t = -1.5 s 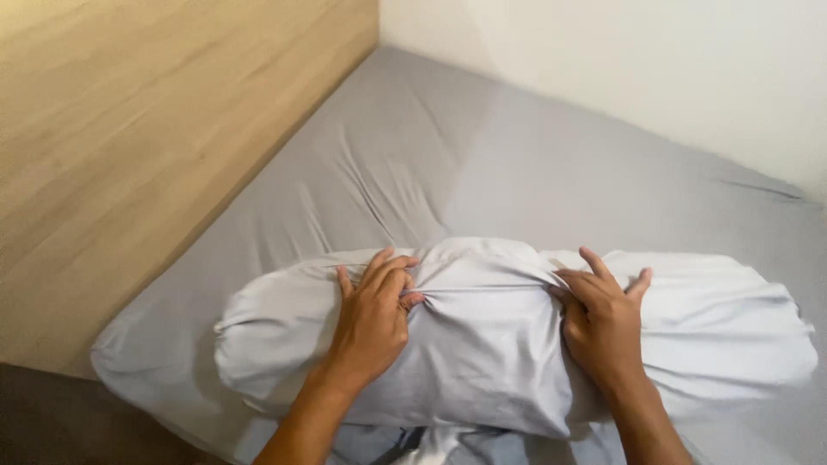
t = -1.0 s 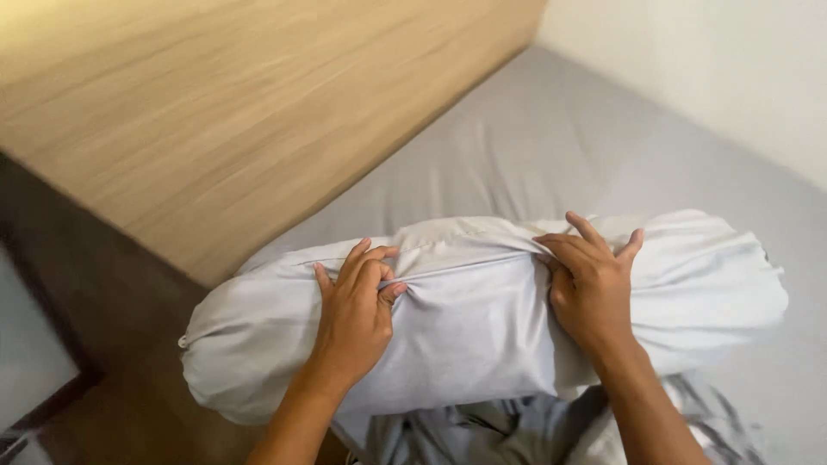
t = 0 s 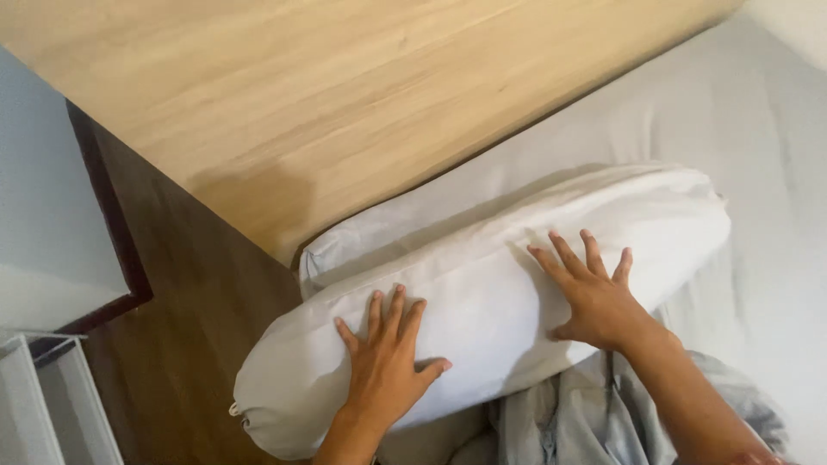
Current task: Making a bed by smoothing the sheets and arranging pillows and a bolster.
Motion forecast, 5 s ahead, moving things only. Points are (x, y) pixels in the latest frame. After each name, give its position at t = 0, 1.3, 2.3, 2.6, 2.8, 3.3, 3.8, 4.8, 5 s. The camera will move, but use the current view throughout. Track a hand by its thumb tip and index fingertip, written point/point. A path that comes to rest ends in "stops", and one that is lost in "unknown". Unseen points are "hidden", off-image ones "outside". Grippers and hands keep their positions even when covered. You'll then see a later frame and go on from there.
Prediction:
long grey bolster: (485, 300) (474, 232) (473, 217) (478, 217) (484, 222) (480, 222) (492, 218) (464, 211) (464, 211)
left hand: (448, 366)/(421, 301) (440, 292)/(418, 228) (433, 293)/(418, 230) (424, 263)/(398, 225) (419, 259)/(401, 232) (408, 253)/(410, 235) (453, 277)/(419, 215) (510, 394)/(471, 294) outside/(524, 339)
right hand: (556, 341)/(530, 247) (533, 258)/(511, 190) (524, 223)/(518, 212) (524, 237)/(516, 219) (564, 198)/(535, 155) (583, 146)/(569, 128) (533, 262)/(499, 180) (587, 360)/(622, 282) (645, 437)/(700, 359)

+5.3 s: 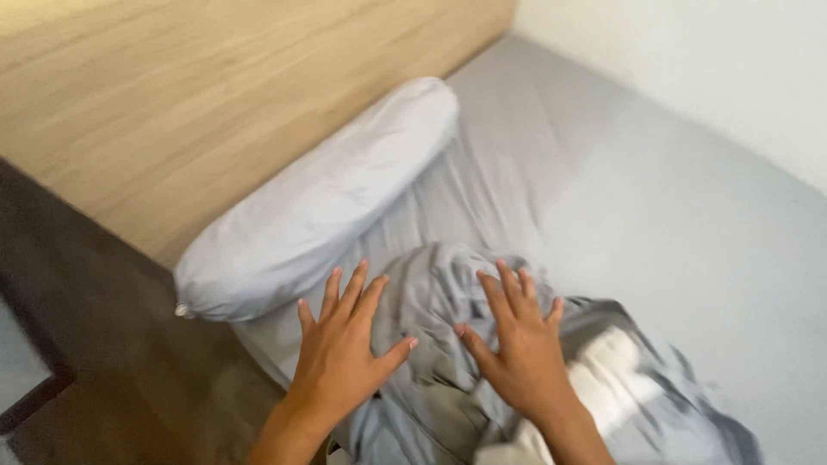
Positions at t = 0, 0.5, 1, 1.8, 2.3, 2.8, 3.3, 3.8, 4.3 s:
pillow in loose grey pillowcase: (640, 413) (640, 413) (640, 413) outside (625, 440) (624, 449) (611, 415) (622, 447) outside
left hand: (412, 343)/(381, 274) outside/(581, 420) outside/(632, 434) (613, 434)/(607, 404) (603, 420)/(582, 409) (591, 409)/(580, 401) (554, 347)/(546, 344) (593, 408)/(606, 372) outside/(741, 446)
right hand: (461, 330)/(485, 276) outside/(685, 445) outside (666, 377)/(657, 354) (690, 303)/(690, 295) (677, 354)/(663, 337) (662, 290)/(657, 276) (696, 367)/(694, 339) outside

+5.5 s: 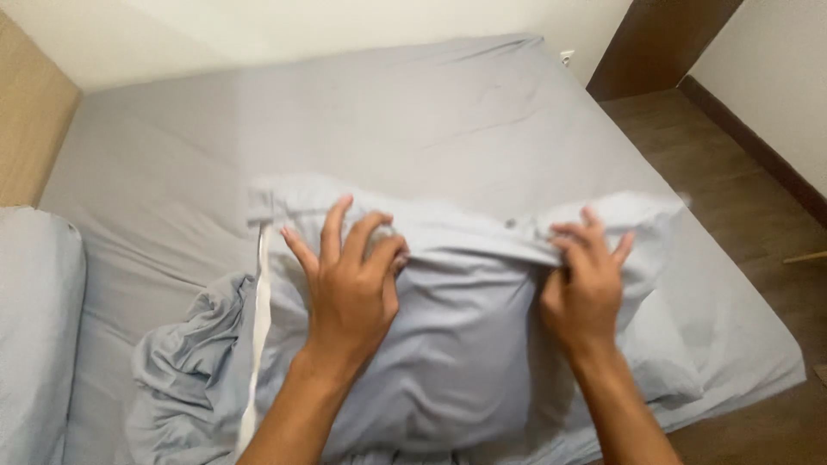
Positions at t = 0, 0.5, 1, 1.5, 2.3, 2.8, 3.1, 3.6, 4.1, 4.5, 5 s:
pillow in loose grey pillowcase: (459, 316) (487, 287) (497, 323) (480, 384) (452, 411) (359, 394) (367, 402) (378, 393) (341, 401) (222, 408) (240, 415)
left hand: (400, 257)/(404, 255) (448, 326)/(443, 305) (474, 323)/(459, 291) (464, 376)/(444, 319) (401, 373)/(399, 367) (259, 341)/(254, 330) (341, 399)/(319, 356) (317, 395)/(319, 377) (277, 391)/(268, 396) (97, 409)/(90, 419) (189, 440)/(176, 402)
right hand: (564, 263)/(549, 252) (530, 345)/(534, 345) (526, 335)/(539, 348) (494, 365)/(513, 321) (483, 360)/(480, 353) (393, 300)/(398, 297) (366, 350)/(361, 313) (408, 360)/(408, 343) (352, 329)/(359, 326) (220, 328)/(229, 323) (253, 377)/(252, 331)

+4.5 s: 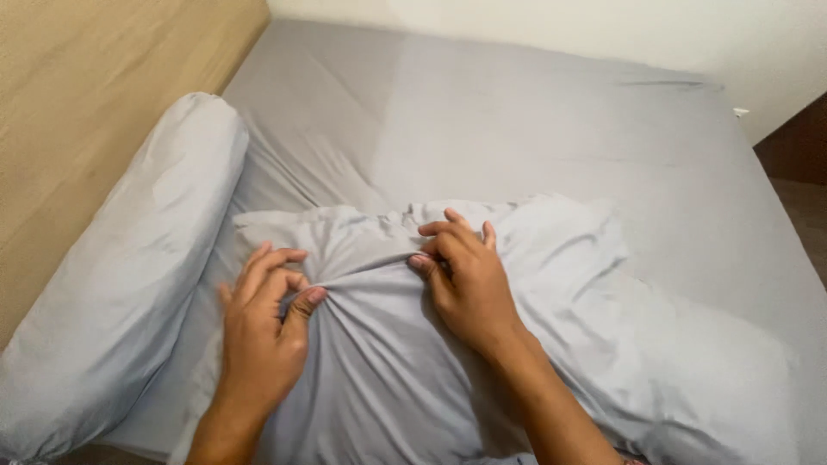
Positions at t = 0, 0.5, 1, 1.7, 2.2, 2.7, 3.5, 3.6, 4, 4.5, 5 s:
pillow in loose grey pillowcase: (407, 329) (376, 342) (366, 342) (360, 337) (367, 342) (369, 364) (384, 365) (387, 363) (375, 366) (383, 334) (341, 316)
left hand: (321, 289)/(308, 295) (331, 346)/(324, 310) (275, 328)/(278, 328) (344, 373)/(318, 316) (346, 366)/(324, 312) (341, 386)/(320, 333) (362, 378)/(334, 330) (362, 373)/(336, 331) (342, 350)/(324, 324) (318, 330)/(315, 293) (260, 307)/(261, 300)
right hand: (419, 261)/(426, 259) (404, 314)/(407, 275) (450, 293)/(436, 286) (393, 335)/(400, 282) (382, 340)/(393, 290) (379, 356)/(392, 307) (400, 351)/(409, 302) (401, 349)/(410, 300) (418, 317)/(419, 279) (443, 300)/(441, 264) (416, 237)/(399, 219)

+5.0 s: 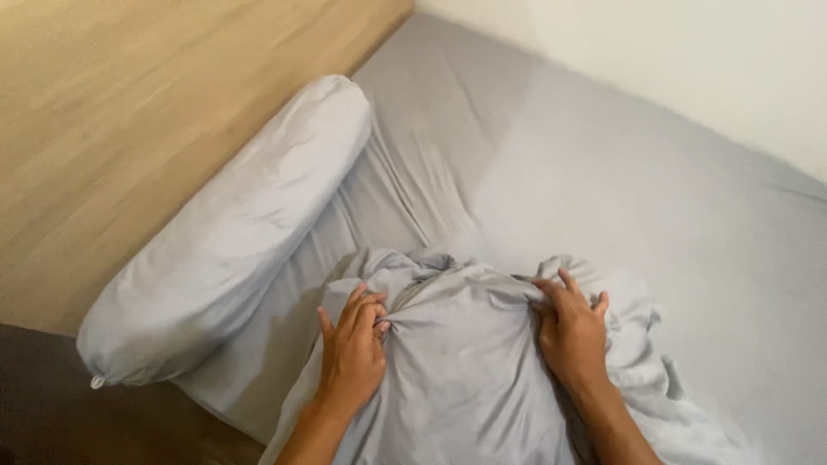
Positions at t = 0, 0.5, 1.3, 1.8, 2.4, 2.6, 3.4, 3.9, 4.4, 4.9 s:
pillow in loose grey pillowcase: (459, 368) (290, 241) (259, 239) (269, 243) (265, 230) (272, 243) (246, 246) stops
left hand: (380, 323)/(383, 317) (225, 289)/(221, 283) (245, 276)/(218, 241) (250, 293)/(211, 245) (236, 283)/(223, 262) (257, 277)/(211, 243) (301, 278)/(268, 232) (388, 349)/(376, 285) (451, 462)/(435, 376) outside/(530, 460)
right hand: (548, 309)/(536, 285) (395, 169)/(368, 145) (325, 209)/(288, 179) (349, 220)/(304, 174) (330, 172)/(314, 161) (332, 206)/(304, 169) (355, 253)/(365, 210) (448, 340)/(473, 294) (523, 449)/(557, 390) outside

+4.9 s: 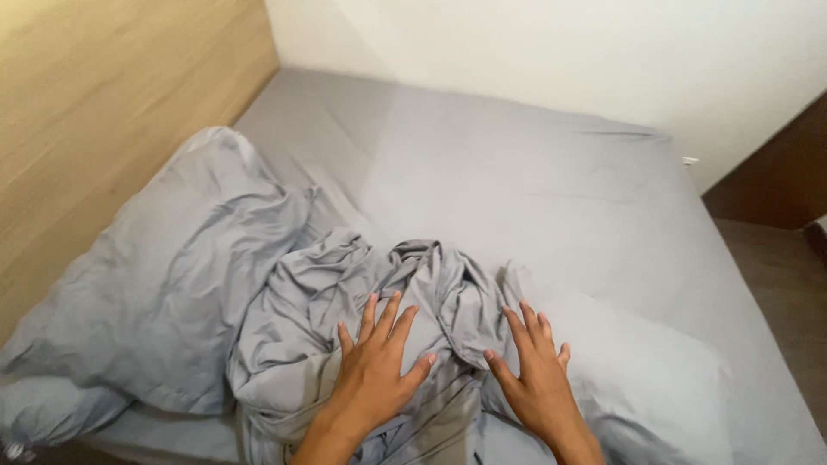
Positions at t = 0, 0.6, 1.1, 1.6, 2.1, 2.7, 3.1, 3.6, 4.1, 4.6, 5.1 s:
smooth light grey pillow: (620, 368) (620, 368) (620, 368) (620, 368) (620, 368) (620, 368) (620, 368) (589, 390) (610, 385) (592, 388) (613, 377)
left hand: (429, 358)/(410, 305) (445, 382)/(434, 323) (449, 392)/(440, 332) (500, 427)/(499, 361) (620, 434)/(605, 371) (670, 423)/(647, 369) (617, 378)/(608, 343) (592, 359)/(590, 352) (618, 345)/(616, 335) (594, 359)/(594, 349) (616, 342)/(620, 339)
right hand: (488, 355)/(506, 307) (514, 387)/(536, 342) (512, 400)/(540, 354) (580, 437)/(618, 400) (705, 447)/(739, 411) (731, 424)/(742, 393) (659, 384)/(665, 359) (654, 378)/(654, 379) (682, 361)/(681, 354) (666, 387)/(667, 361) (722, 363)/(721, 363)

